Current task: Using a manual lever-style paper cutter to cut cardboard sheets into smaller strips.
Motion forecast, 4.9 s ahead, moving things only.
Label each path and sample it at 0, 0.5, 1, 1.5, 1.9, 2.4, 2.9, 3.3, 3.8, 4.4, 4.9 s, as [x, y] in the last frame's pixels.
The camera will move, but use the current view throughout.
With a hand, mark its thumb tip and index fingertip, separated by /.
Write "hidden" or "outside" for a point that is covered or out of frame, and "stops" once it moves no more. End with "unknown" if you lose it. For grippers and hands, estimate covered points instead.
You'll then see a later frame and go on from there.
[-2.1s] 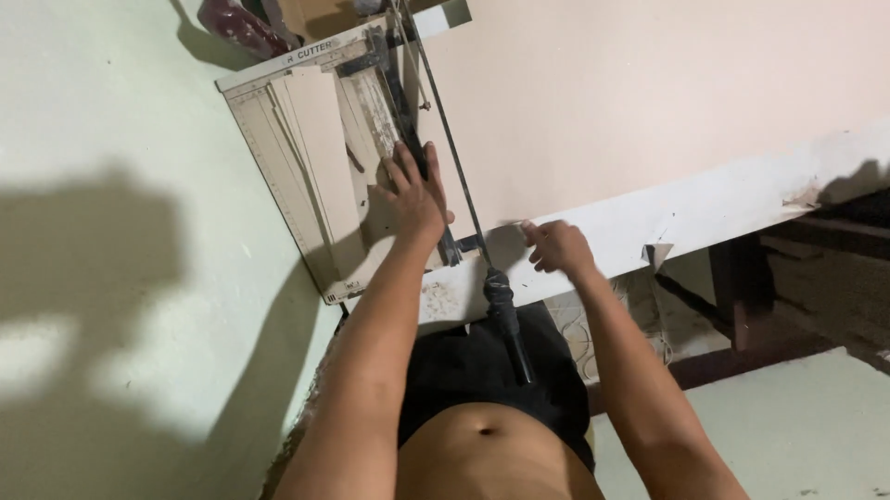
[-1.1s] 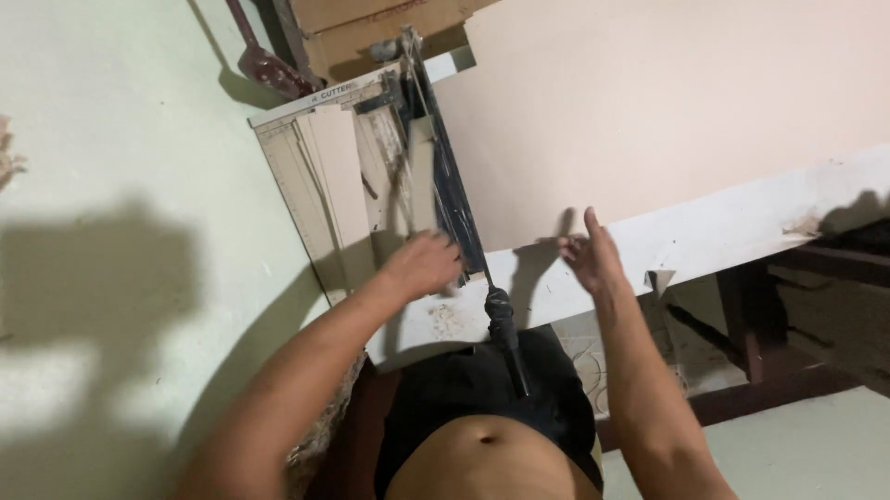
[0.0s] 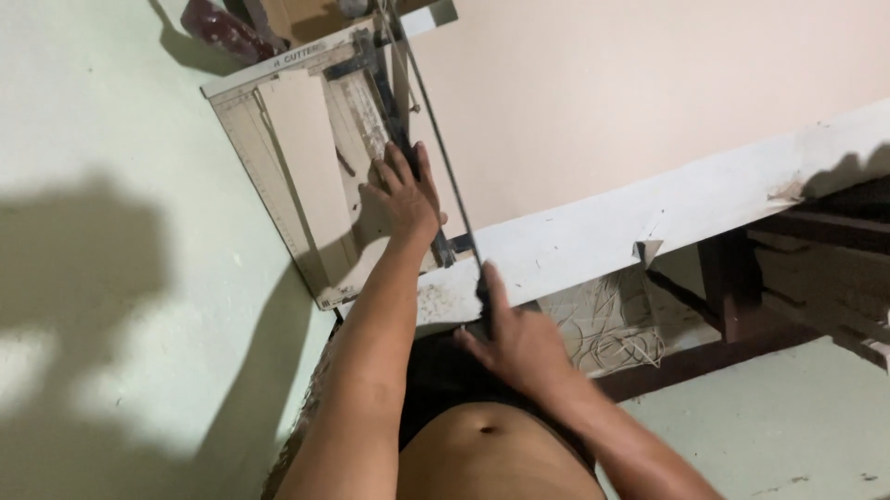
paper cutter blade lever with black handle: [467, 229] [474, 230] [474, 230] [474, 230] [463, 199] [475, 227] [475, 227] [475, 227] [466, 197] [476, 222] [475, 226]
large beige cardboard sheet: [647, 90] [647, 90] [652, 109] [644, 97] [658, 93] [658, 93] [641, 115] [642, 85] [653, 78] [653, 78] [652, 94]
narrow cardboard strip: hidden [427, 148] [322, 176] [315, 168] [315, 168] [315, 168] hidden hidden hidden hidden hidden
narrow cardboard strip: hidden hidden hidden hidden [432, 150] [431, 166] [317, 166] [317, 166] [317, 166] [317, 166] hidden
narrow cardboard strip: hidden hidden hidden hidden hidden hidden hidden hidden [435, 144] [431, 142] [323, 174]
left hand: [443, 219]/[420, 147] [420, 163]/[424, 147] [378, 240]/[389, 232] [445, 216]/[420, 145] [444, 217]/[420, 146] [455, 239]/[459, 231] [421, 202]/[406, 179] [447, 212]/[418, 143] [445, 211]/[420, 141] [463, 213]/[457, 190] [370, 247]/[385, 235]
right hand: [462, 332]/[496, 267] [504, 302]/[518, 260] [574, 213]/[578, 223] [527, 224]/[527, 236] [488, 301]/[495, 254] [546, 229]/[535, 232] [546, 219]/[545, 226] [530, 201]/[529, 219] [493, 301]/[500, 250] [497, 323]/[506, 268] [578, 205]/[583, 212]

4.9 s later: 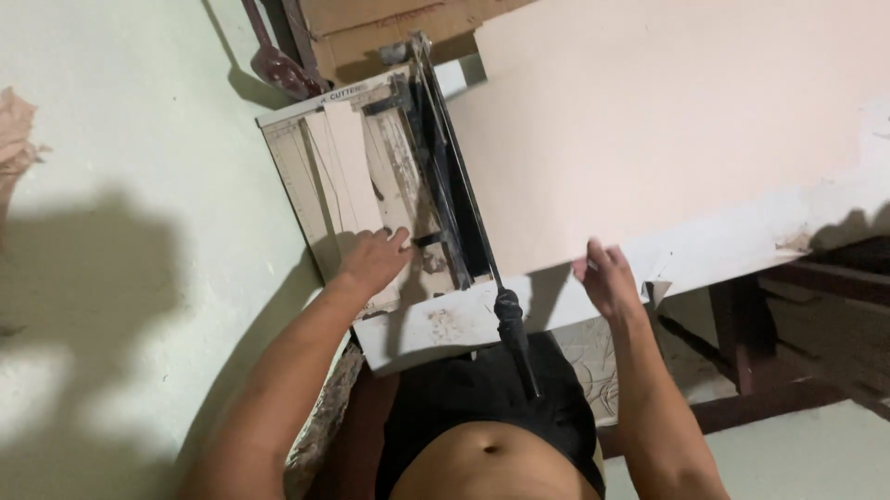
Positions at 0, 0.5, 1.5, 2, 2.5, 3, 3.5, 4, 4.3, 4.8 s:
large beige cardboard sheet: [656, 142] [629, 158] [635, 129] [615, 127] [651, 138] [628, 157] [629, 152] [629, 152] [644, 157] [619, 165]
narrow cardboard strip: hidden hidden [454, 167] [424, 194] [354, 188] [351, 191] [351, 191] [351, 191] [351, 191] hidden
narrow cardboard strip: hidden hidden hidden hidden hidden hidden hidden [449, 180] [405, 189] [354, 193]
left hand: [390, 265]/[404, 255] [452, 222]/[439, 182] [456, 214]/[444, 171] [444, 287]/[442, 295] [379, 262]/[398, 246] [464, 246]/[447, 196] [460, 244]/[441, 182] [470, 239]/[473, 217] [434, 281]/[431, 288] [466, 243]/[450, 188]
right hand: [587, 239]/[592, 246] [556, 254]/[558, 256] [496, 334]/[517, 282] [475, 223]/[463, 213] [595, 216]/[606, 236] [560, 242]/[557, 252] [482, 343]/[510, 284] [507, 336]/[520, 301] [587, 226]/[566, 248] [546, 240]/[538, 259]

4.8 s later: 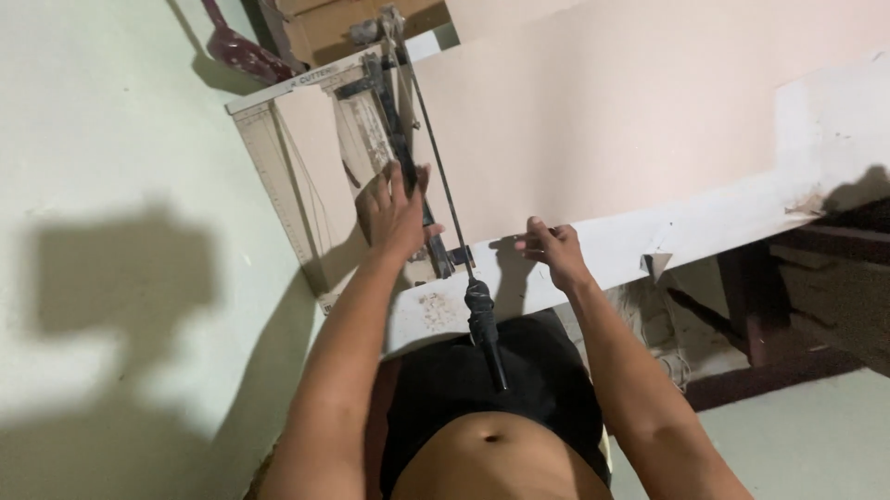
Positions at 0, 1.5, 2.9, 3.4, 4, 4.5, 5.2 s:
large beige cardboard sheet: [598, 132] [597, 143] [582, 111] [596, 115] [759, 184] [646, 129] [613, 150]
narrow cardboard strip: hidden hidden [425, 160] [319, 181] hidden hidden hidden
left hand: [443, 226]/[423, 169] [371, 238]/[379, 224] [456, 231]/[456, 237] [373, 235]/[326, 189] [355, 237]/[300, 214] [357, 267]/[311, 257] [387, 287]/[346, 246]
right hand: [529, 217]/[523, 238] [557, 228]/[563, 233] [527, 253]/[534, 237] [628, 195]/[638, 205] outside [636, 168]/[635, 158] [567, 247]/[573, 253]

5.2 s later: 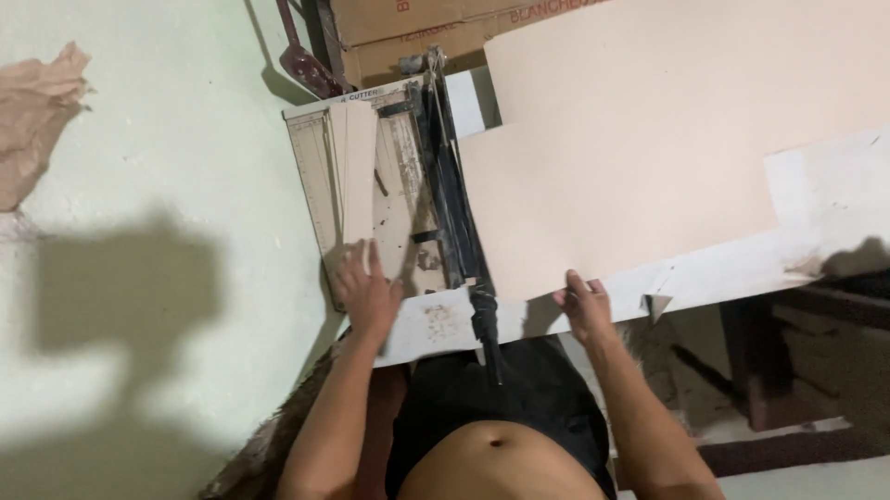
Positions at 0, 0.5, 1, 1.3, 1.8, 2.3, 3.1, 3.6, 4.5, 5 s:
paper cutter blade lever with black handle: [473, 251] [473, 251] [469, 237] [469, 221] [471, 231] [475, 247] [475, 247] [476, 242] [479, 254] [473, 245]
large beige cardboard sheet: [619, 187] [583, 158] [587, 148] [587, 148] [587, 148] [594, 147] [570, 150] [570, 150] [567, 164] [562, 153]
narrow cardboard strip: hidden hidden hidden [451, 168] [452, 176] [388, 182] [356, 176] [356, 176] hidden hidden
narrow cardboard strip: hidden hidden hidden hidden hidden hidden hidden [453, 168] [355, 178] [355, 178]
left hand: [399, 280]/[369, 238] [448, 238]/[437, 188] [452, 231]/[441, 171] [454, 230]/[440, 171] [456, 234]/[444, 175] [413, 269]/[410, 278] [457, 237]/[438, 180] [470, 233]/[446, 173] [453, 227]/[447, 180] [455, 234]/[443, 175]
right hand: [570, 271]/[574, 279] [525, 232]/[528, 239] [453, 299]/[486, 260] [475, 313]/[488, 280] [471, 316]/[491, 279] [571, 223]/[569, 236] [486, 267]/[508, 259] [472, 324]/[496, 280] [536, 239]/[528, 252] [464, 322]/[492, 280]

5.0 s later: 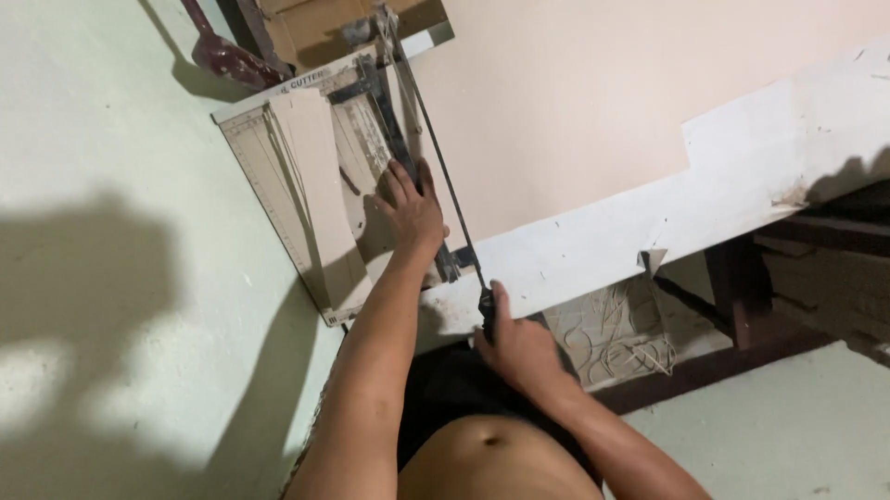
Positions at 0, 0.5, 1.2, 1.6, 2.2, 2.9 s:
large beige cardboard sheet: [553, 128] [553, 128] [555, 118] [539, 153] [543, 133] [543, 133]
narrow cardboard strip: hidden [437, 168] [313, 185] stops
left hand: [444, 231]/[420, 168] [437, 195]/[453, 196] [350, 266]/[369, 247] [416, 238]/[410, 199] [447, 235]/[419, 172] [454, 244]/[444, 257]
right hand: [476, 335]/[497, 282] [516, 299]/[510, 279] [535, 218]/[542, 227] [553, 234]/[558, 241] [489, 310]/[506, 261] [538, 256]/[536, 259]

